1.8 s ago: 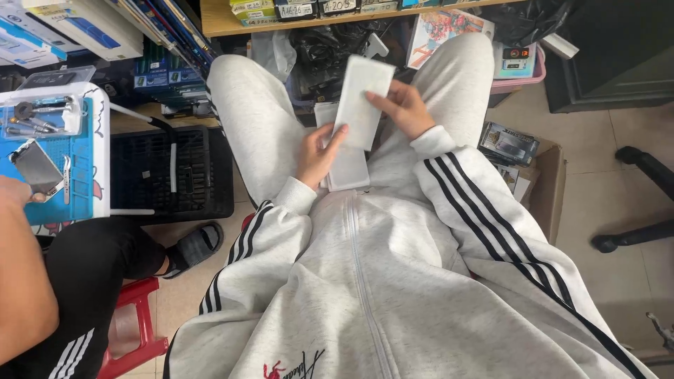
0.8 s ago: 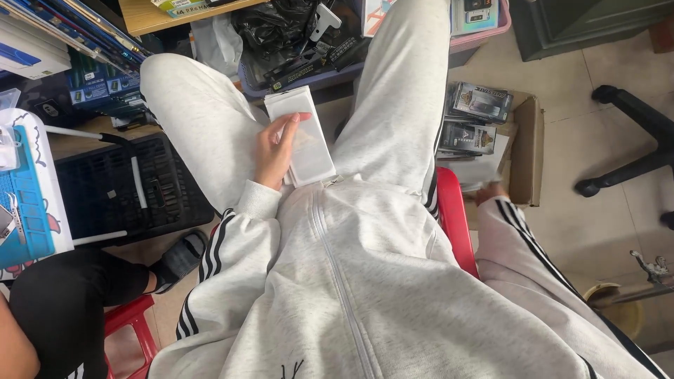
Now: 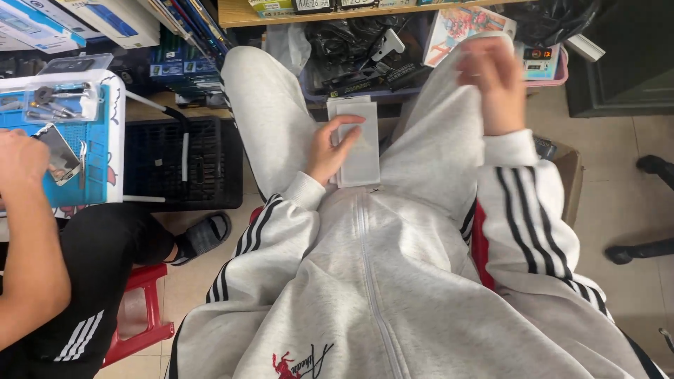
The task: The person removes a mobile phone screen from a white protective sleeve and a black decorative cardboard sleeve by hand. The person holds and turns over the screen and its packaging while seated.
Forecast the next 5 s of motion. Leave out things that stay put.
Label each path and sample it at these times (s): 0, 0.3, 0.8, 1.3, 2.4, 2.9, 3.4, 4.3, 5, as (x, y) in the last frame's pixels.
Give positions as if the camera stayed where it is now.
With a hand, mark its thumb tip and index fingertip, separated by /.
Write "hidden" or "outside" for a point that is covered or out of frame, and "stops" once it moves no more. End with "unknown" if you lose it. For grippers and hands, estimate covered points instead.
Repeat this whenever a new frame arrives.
white protective sleeve: (358, 143) (356, 138) (354, 128) (359, 138) (360, 135) (357, 132) (355, 139) (343, 130) (349, 134)
black screen protector with gold logo: hidden hidden hidden hidden (380, 89) (415, 70) (375, 98) (352, 92) (369, 96)
stack of white sleeves: (355, 143) (351, 141) (346, 167) (347, 171) stops
left hand: (359, 134)/(363, 125) (360, 130)/(356, 116) (360, 130)/(346, 117) (368, 139)/(349, 125) (360, 134)/(356, 142) (355, 131)/(351, 133) (358, 131)/(357, 144) (343, 121)/(346, 129) (355, 128)/(353, 134)
right hand: (475, 61)/(472, 52) (373, 102)/(375, 94) (374, 95)/(375, 92) (375, 98)/(374, 109) (386, 82)/(384, 93) (427, 66)/(420, 70) (380, 90)/(378, 95) (354, 132)/(341, 117) (365, 112)/(355, 92)

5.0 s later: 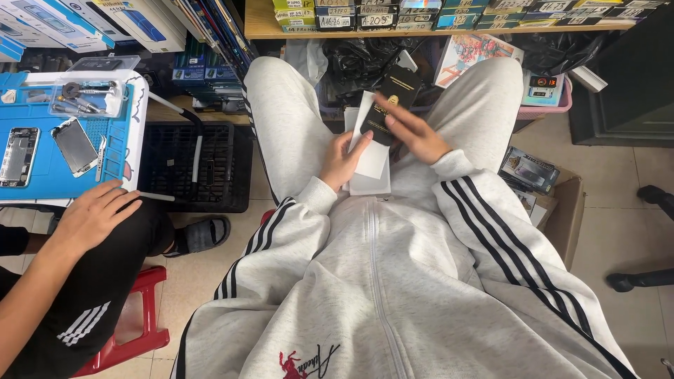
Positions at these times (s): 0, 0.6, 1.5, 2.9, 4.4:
right hand: (387, 119)/(378, 99) (409, 100)/(412, 69) (390, 115)/(390, 83) (390, 117)/(375, 111) (395, 110)/(393, 108)

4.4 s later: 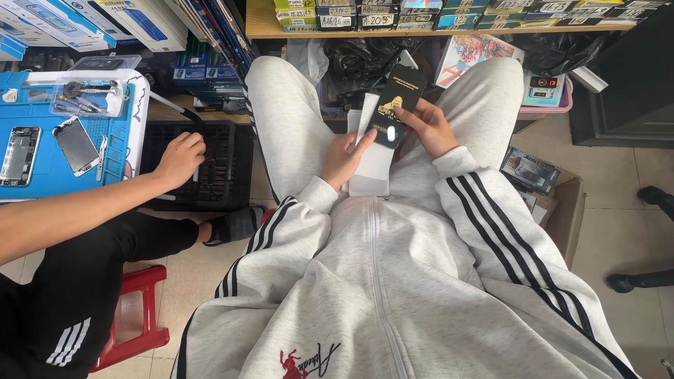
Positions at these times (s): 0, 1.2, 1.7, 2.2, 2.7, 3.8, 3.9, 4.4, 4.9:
black screen protector with gold logo: (395, 106) (410, 89) (400, 96) (392, 106) (389, 109) (380, 112) (379, 113) hidden hidden
stack of white sleeves: (368, 181) (358, 153) stops
right hand: (394, 109)/(392, 107) (408, 95)/(412, 87) (399, 103)/(399, 96) (390, 113)/(390, 111) (404, 104)/(412, 71) (389, 110)/(387, 87) (388, 112)/(386, 92) (385, 121)/(380, 114) (382, 123)/(377, 113)

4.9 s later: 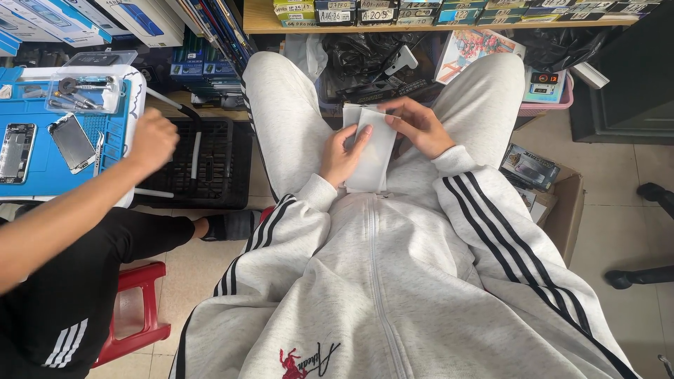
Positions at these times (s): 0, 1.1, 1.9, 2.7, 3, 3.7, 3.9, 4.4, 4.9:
white protective sleeve: (372, 149) (481, 87) (531, 224) hidden hidden hidden hidden hidden hidden
stack of white sleeves: (357, 148) (378, 149) (375, 148) (369, 154) (367, 153) (354, 154) stops
left hand: (373, 130)/(369, 134) (382, 127)/(392, 137) (380, 128)/(390, 136) (372, 144)/(384, 138) (378, 145)/(382, 137) (372, 141)/(371, 127) stops
right hand: (384, 120)/(379, 110) (494, 88)/(492, 81) (544, 219)/(541, 223) (509, 67)/(502, 61) (385, 121)/(385, 109) (384, 120)/(384, 109) (385, 121)/(384, 110) (382, 122)/(380, 112) (381, 124)/(379, 113)

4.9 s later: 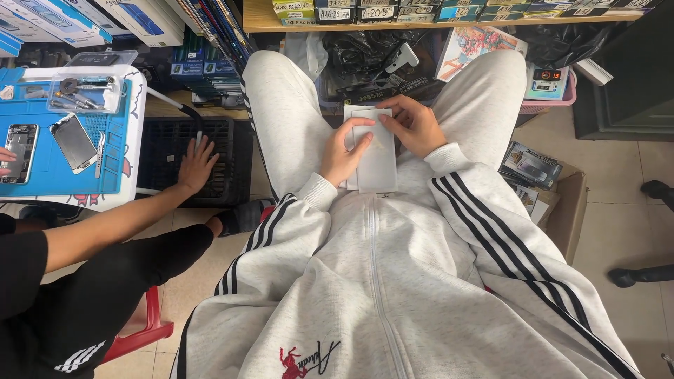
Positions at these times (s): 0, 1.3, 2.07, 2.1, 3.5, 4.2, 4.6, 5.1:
black screen protector with gold logo: hidden hidden hidden hidden (397, 103) (391, 95) (402, 87) (426, 73)
left hand: (372, 136)/(374, 125) (379, 138)/(366, 104) (380, 141)/(363, 102) (380, 141)/(364, 102) (383, 144)/(376, 145) (375, 133)/(367, 130) (376, 135)/(370, 135) (367, 125)/(363, 125)
right hand: (382, 119)/(380, 108) (389, 110)/(390, 111) (382, 123)/(390, 123) (382, 124)/(389, 120) (395, 94)/(398, 100) (391, 101)/(390, 104) (401, 89)/(399, 93) (436, 74)/(429, 78)

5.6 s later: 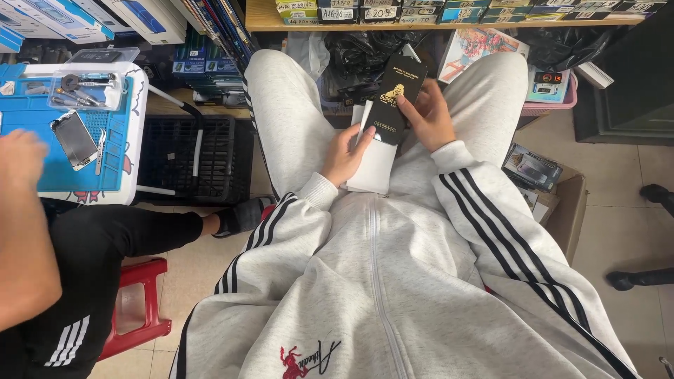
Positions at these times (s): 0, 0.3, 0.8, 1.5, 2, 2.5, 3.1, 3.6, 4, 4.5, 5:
white protective sleeve: (374, 151) (372, 147) (365, 139) (370, 147) (369, 145) (372, 150) (367, 140) (371, 148) (367, 139) (367, 140) (373, 146)
black screen protector with gold logo: (396, 99) (392, 98) (373, 87) (391, 97) (390, 95) (397, 104) (379, 89) (397, 101) (380, 90) (380, 88) (395, 97)
left hand: (374, 131)/(372, 132) (368, 128)/(372, 136) (353, 121)/(358, 120) (366, 125)/(368, 123) (363, 123)/(368, 123) (370, 131)/(374, 138) (357, 120)/(360, 118) (368, 126)/(374, 132) (356, 119)/(360, 119) (357, 120)/(359, 115) (366, 122)/(369, 122)
right hand: (395, 98)/(409, 77) (395, 104)/(413, 60) (377, 147)/(362, 121) (391, 102)/(391, 72) (387, 112)/(371, 106) (411, 89)/(411, 60) (376, 121)/(361, 121) (416, 82)/(410, 59) (379, 117)/(367, 95) (382, 119)/(370, 131) (408, 87)/(396, 74)

